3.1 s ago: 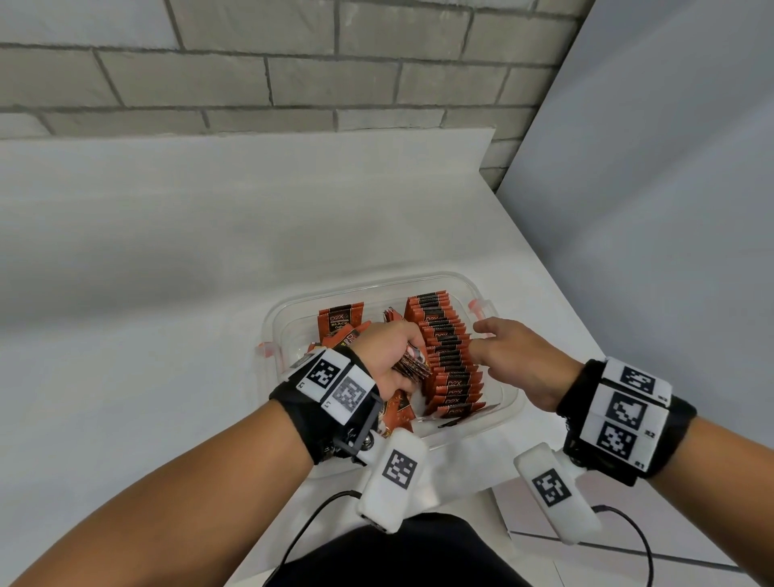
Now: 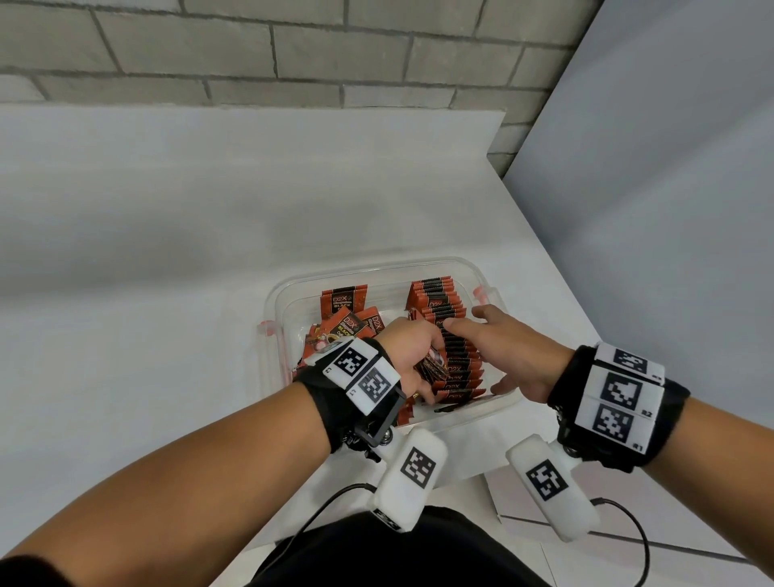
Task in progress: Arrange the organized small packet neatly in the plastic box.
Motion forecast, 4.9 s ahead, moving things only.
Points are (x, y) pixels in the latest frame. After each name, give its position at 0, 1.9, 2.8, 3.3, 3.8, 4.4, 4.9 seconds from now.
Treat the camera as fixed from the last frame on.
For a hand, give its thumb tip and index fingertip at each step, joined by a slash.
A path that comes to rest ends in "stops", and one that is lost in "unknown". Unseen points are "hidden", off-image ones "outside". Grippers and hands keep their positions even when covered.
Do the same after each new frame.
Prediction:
small stack of orange coffee sachets: hidden (424, 358) (368, 295) (313, 283) (315, 285) (314, 291) (315, 296)
orange coffee sachet: hidden hidden (404, 297) (471, 382) (469, 391) (462, 397) (460, 399)
right hand: (442, 316)/(471, 307) (453, 280)/(453, 290) (409, 291)/(401, 259) (482, 369)/(469, 366) (478, 394)/(462, 386) (483, 387)/(477, 391) (483, 392)/(481, 392)

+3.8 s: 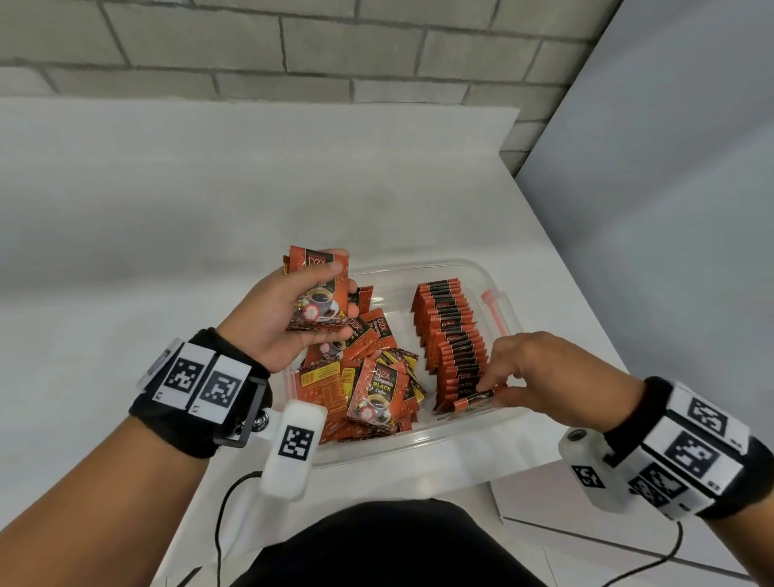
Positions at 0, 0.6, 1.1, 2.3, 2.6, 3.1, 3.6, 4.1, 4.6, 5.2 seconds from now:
small stack of orange coffee sachets: (318, 288) (317, 295) (318, 299) (241, 342) hidden hidden hidden (243, 346) (241, 345) (233, 341)
pile of loose orange sachets: (362, 384) (362, 384) (362, 384) (351, 380) (343, 383) (345, 381) (341, 383) (334, 380) (344, 381) (345, 380)
left hand: (342, 266)/(356, 251) (343, 271)/(357, 257) (344, 278)/(358, 264) (275, 324)/(273, 311) (279, 325)/(274, 311) (279, 323)/(275, 310) (280, 323)/(276, 308) (278, 322)/(274, 308) (279, 325)/(274, 311) (276, 318)/(268, 305)
right hand: (484, 403)/(467, 394) (489, 395)/(483, 399) (489, 400)/(486, 401) (357, 291)/(377, 329) (351, 303)/(349, 344) (366, 295)/(384, 328) (340, 299)/(356, 331) (321, 258)/(345, 300) (328, 280)/(353, 317) (329, 283)/(353, 315)

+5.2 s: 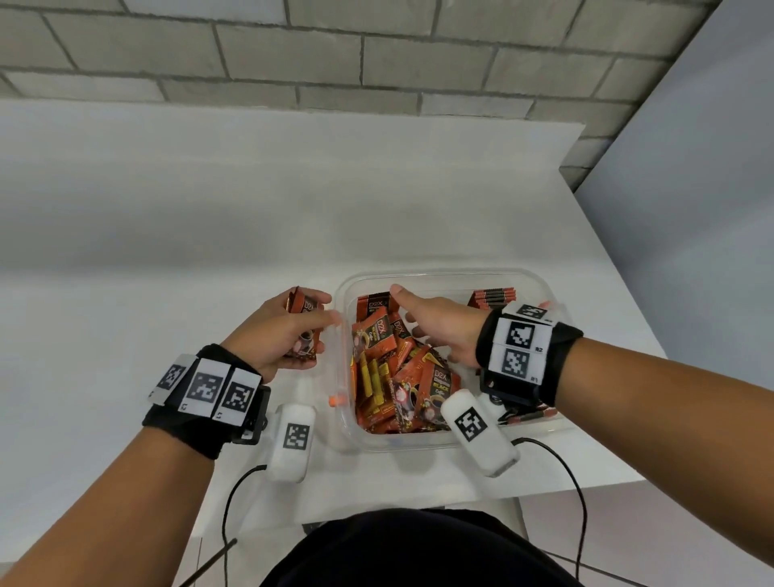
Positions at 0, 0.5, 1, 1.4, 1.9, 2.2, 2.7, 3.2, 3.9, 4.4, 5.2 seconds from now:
small stack of orange coffee sachets: (302, 326) (369, 290) (367, 290) (335, 298) (333, 300) (334, 298) (353, 304) (349, 309) (350, 311) (355, 314) (370, 294)
orange coffee sachet: hidden (402, 299) (446, 300) (436, 303) (435, 306) (437, 306) (433, 300) (433, 300) hidden hidden hidden
orange coffee sachet: hidden hidden hidden (338, 303) (335, 303) (337, 302) (368, 307) (440, 283) (436, 305) (434, 304) hidden
left hand: (342, 308)/(335, 296) (405, 308)/(413, 264) (400, 270)/(400, 256) (352, 269)/(368, 262) (350, 272)/(366, 265) (351, 274)/(369, 265) (380, 295)/(386, 282) (372, 275)/(382, 280) (368, 282)/(376, 279) (353, 289)/(375, 290) (406, 294)/(417, 277)
right hand: (393, 280)/(409, 314) (411, 278)/(404, 252) (452, 286)/(453, 282) (453, 290)/(449, 296) (456, 292)/(448, 295) (458, 286)/(453, 288) (417, 263)/(419, 256) (453, 278)/(451, 275) (460, 287)/(459, 295) (432, 281)/(445, 283) (426, 306)/(429, 286)

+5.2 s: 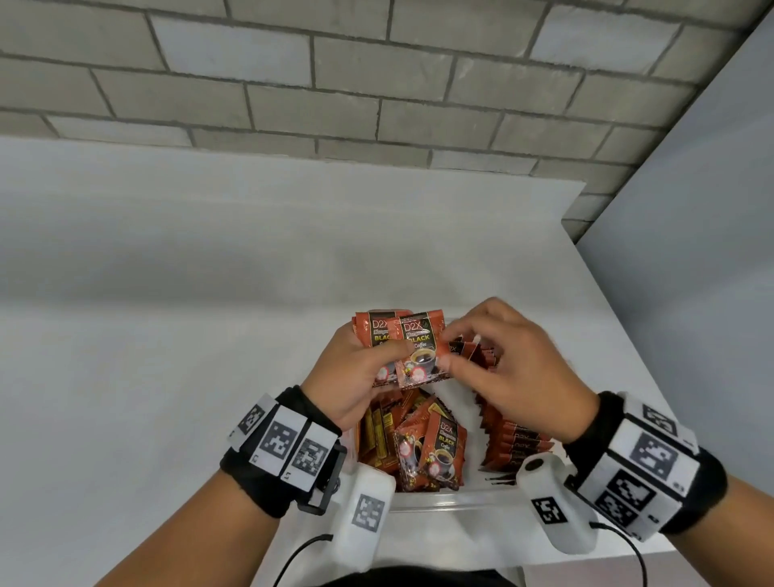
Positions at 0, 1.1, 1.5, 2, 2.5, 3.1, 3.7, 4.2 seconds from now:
small stack of orange coffee sachets: (380, 345) (341, 353) (339, 353) (381, 362) (400, 359) (347, 363) stops
orange coffee sachet: (422, 347) (440, 357) (441, 357) (445, 363) hidden hidden hidden hidden
orange coffee sachet: hidden hidden hidden (401, 364) (447, 372) (443, 357) stops
left hand: (416, 347)/(427, 330) (371, 323)/(372, 330) (367, 324)/(369, 331) (411, 347)/(420, 343) (442, 346)/(442, 344) (378, 330)/(382, 334) stops
right hand: (436, 360)/(439, 341) (462, 343)/(462, 345) (460, 338)/(460, 340) (436, 339)/(434, 322) (459, 354)/(448, 339) (460, 356)/(466, 357) (455, 349)/(463, 349) (463, 343)/(463, 344)

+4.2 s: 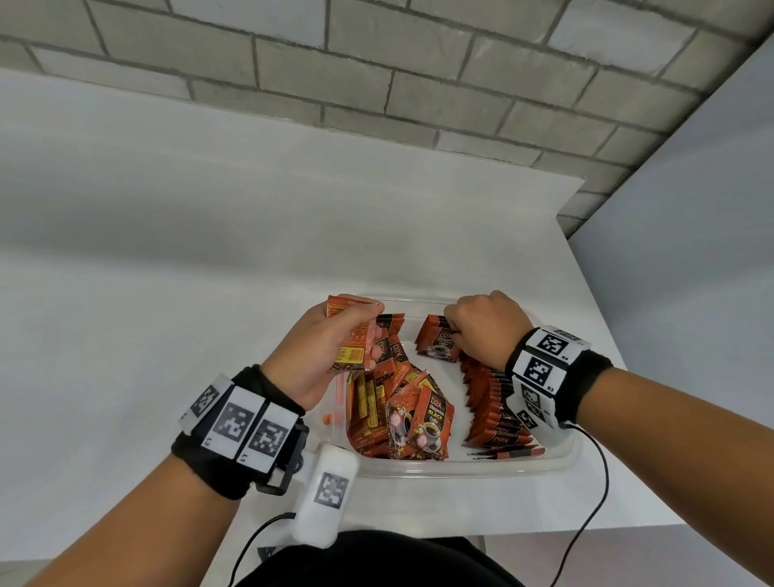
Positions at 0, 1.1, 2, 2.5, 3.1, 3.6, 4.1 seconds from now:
small stack of orange coffee sachets: (352, 334) (421, 321) (438, 338) (434, 338) (444, 338) stops
orange coffee sachet: (439, 339) (469, 334) hidden hidden hidden hidden hidden
handful of orange coffee sachets: hidden hidden (423, 419) (423, 419) (423, 419) (407, 419) (421, 410)
left hand: (382, 303)/(386, 308) (410, 306)/(421, 298) (342, 332)/(341, 308) (339, 352)/(342, 322) stops
right hand: (457, 324)/(456, 325) (434, 351)/(436, 322) (454, 346)/(453, 342) (456, 326)/(458, 330) (435, 391)/(429, 366) (397, 427)/(407, 395) (413, 418)/(413, 398)

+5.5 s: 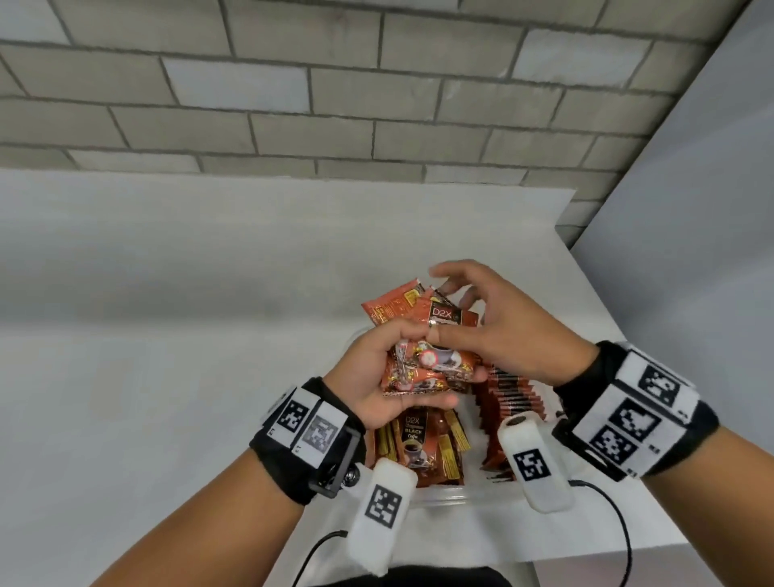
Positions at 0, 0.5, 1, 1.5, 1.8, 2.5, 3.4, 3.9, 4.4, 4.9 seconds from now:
handful of orange coffee sachets: (424, 341) (431, 336) (431, 343) (431, 327) (436, 330) (451, 349) (448, 335) (442, 343) (444, 330) (444, 337)
left hand: (438, 333)/(471, 338) (441, 331)/(455, 324) (435, 314)/(449, 320) (416, 310)/(424, 299) (439, 321)/(443, 307) (464, 368)/(469, 353) (438, 322)/(445, 314) (455, 331)/(469, 332) (450, 309)/(474, 311) (467, 330)/(476, 320)
right hand: (425, 329)/(426, 278) (481, 317)/(476, 296) (460, 356)/(448, 316) (479, 327)/(471, 323) (462, 331)/(447, 318) (474, 326)/(453, 310) (467, 334)/(452, 313) (419, 381)/(449, 252) (413, 381)/(435, 259) (414, 379)/(422, 270)

